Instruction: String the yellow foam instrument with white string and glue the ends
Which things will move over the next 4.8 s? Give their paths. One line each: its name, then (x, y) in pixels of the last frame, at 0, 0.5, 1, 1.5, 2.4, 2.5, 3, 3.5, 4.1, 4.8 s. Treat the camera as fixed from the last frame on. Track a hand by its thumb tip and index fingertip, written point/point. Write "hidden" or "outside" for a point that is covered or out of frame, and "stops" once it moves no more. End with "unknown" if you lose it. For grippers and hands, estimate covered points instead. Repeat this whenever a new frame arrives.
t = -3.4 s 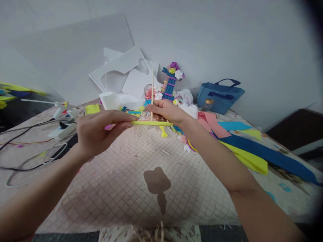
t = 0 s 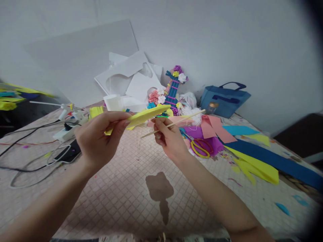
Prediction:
yellow foam instrument: (140, 118) (143, 153) (143, 162) (143, 163) (142, 164) (142, 165) (142, 165) (142, 164) (143, 163) (145, 124)
wooden stick: (174, 124) (187, 135) (203, 142) (195, 154) (190, 156) (189, 156) (167, 143) (173, 143) (169, 149) (194, 132)
left hand: (122, 126)/(128, 117) (136, 190)/(141, 184) (138, 196)/(150, 188) (138, 200)/(151, 190) (137, 200)/(151, 190) (137, 200)/(151, 191) (138, 200)/(151, 192) (139, 199)/(151, 191) (140, 198)/(151, 191) (134, 133)/(141, 127)
right hand: (156, 120)/(155, 122) (171, 139)/(171, 147) (183, 145)/(181, 147) (171, 162)/(166, 166) (167, 165)/(162, 169) (166, 164)/(162, 169) (153, 163)/(157, 170) (158, 160)/(159, 168) (155, 166)/(161, 170) (182, 133)/(179, 141)

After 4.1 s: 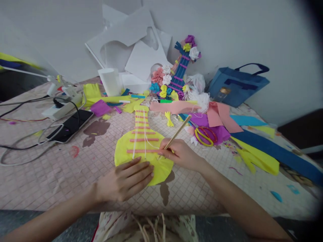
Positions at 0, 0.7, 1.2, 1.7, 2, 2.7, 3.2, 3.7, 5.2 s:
yellow foam instrument: (144, 149) (151, 103) (149, 92) (152, 95) (154, 99) (149, 130) (149, 142) (148, 142) (150, 123)
wooden stick: (175, 136) (208, 117) (183, 96) (187, 92) (186, 95) (198, 119) (211, 134) (195, 145) (222, 127)
left hand: (140, 183)/(152, 176) (136, 113)/(146, 106) (138, 101)/(145, 92) (140, 106)/(148, 97) (140, 108)/(149, 98) (140, 166)/(156, 161) (144, 168)/(153, 165) (144, 169)/(153, 165) (142, 141)/(154, 137)
right hand: (159, 153)/(164, 156) (194, 118)/(188, 128) (156, 98)/(156, 100) (156, 98)/(160, 102) (158, 103)/(164, 106) (186, 124)/(181, 131) (198, 129)/(188, 135) (170, 150)/(165, 150) (213, 122)/(206, 127)

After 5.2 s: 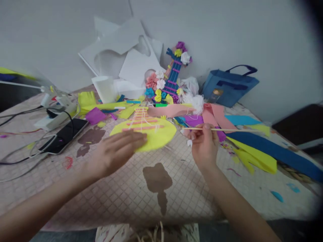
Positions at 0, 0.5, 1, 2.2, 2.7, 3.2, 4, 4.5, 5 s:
yellow foam instrument: (144, 130) (150, 98) (152, 100) (157, 113) (139, 135) (137, 141) stops
wooden stick: (215, 130) (189, 90) (185, 92) (187, 104) (213, 124) (189, 117) (161, 134) stops
bundle of white string: (194, 104) (194, 104) (194, 104) (194, 104) (194, 104) (194, 104) (194, 104) (194, 104) (188, 102)
left hand: (136, 149)/(147, 144) (140, 104)/(145, 99) (144, 107)/(151, 102) (142, 122)/(151, 116) (129, 164)/(145, 160) (130, 132)/(132, 125) (131, 124)/(131, 124) stops
right hand: (205, 125)/(199, 131) (162, 102)/(162, 105) (159, 100)/(162, 105) (163, 118)/(167, 122) (202, 125)/(196, 130) (189, 123)/(187, 126) (172, 133)/(168, 129) (180, 125)/(175, 119) (189, 104)/(192, 97)

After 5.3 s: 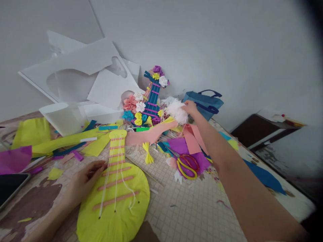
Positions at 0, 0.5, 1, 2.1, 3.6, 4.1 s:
bundle of white string: (177, 111) (189, 108) (180, 134) (181, 132) (181, 138) (179, 141)
left hand: (105, 169)/(105, 165) (105, 174)/(106, 167) (97, 169)/(98, 162) (99, 170)/(99, 166) (97, 172)/(100, 168) (97, 173)/(99, 171)
right hand: (183, 108)/(184, 106) (196, 100)/(195, 98) (173, 115)/(174, 114) (197, 98)/(195, 98) (226, 57)/(224, 55) (185, 125)/(182, 124)

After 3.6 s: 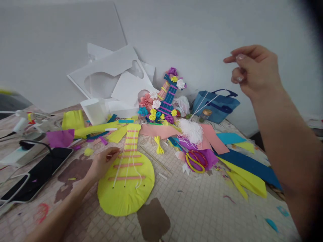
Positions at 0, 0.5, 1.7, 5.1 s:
bundle of white string: (191, 131) (187, 136) (191, 143) (208, 125)
left hand: (119, 153)/(119, 152) (118, 154)/(119, 154) (144, 144)/(142, 149) (124, 177)/(124, 167)
right hand: (236, 57)/(234, 56) (194, 119)/(192, 119) (193, 156)/(190, 155) (221, 116)/(218, 114)

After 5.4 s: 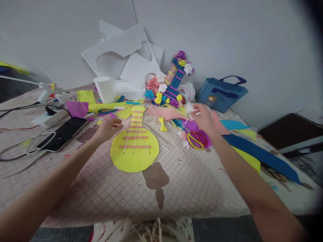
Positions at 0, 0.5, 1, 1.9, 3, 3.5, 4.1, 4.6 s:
bundle of white string: (190, 110) (197, 112) (197, 112) (197, 112) (197, 112) (194, 113) (212, 95) (210, 94)
left hand: (124, 127)/(121, 124) (130, 125)/(127, 125) (130, 126)/(128, 125) (117, 121)/(113, 117) (166, 135)/(168, 136) (152, 141)/(155, 137) (134, 161)/(141, 156) (115, 108)/(116, 104)
right hand: (191, 114)/(191, 108) (157, 143)/(156, 140) (156, 145)/(154, 141) (190, 122)/(188, 125) (161, 156)/(163, 157) (200, 118)/(199, 116) (240, 69)/(233, 73) (252, 58)/(255, 65)

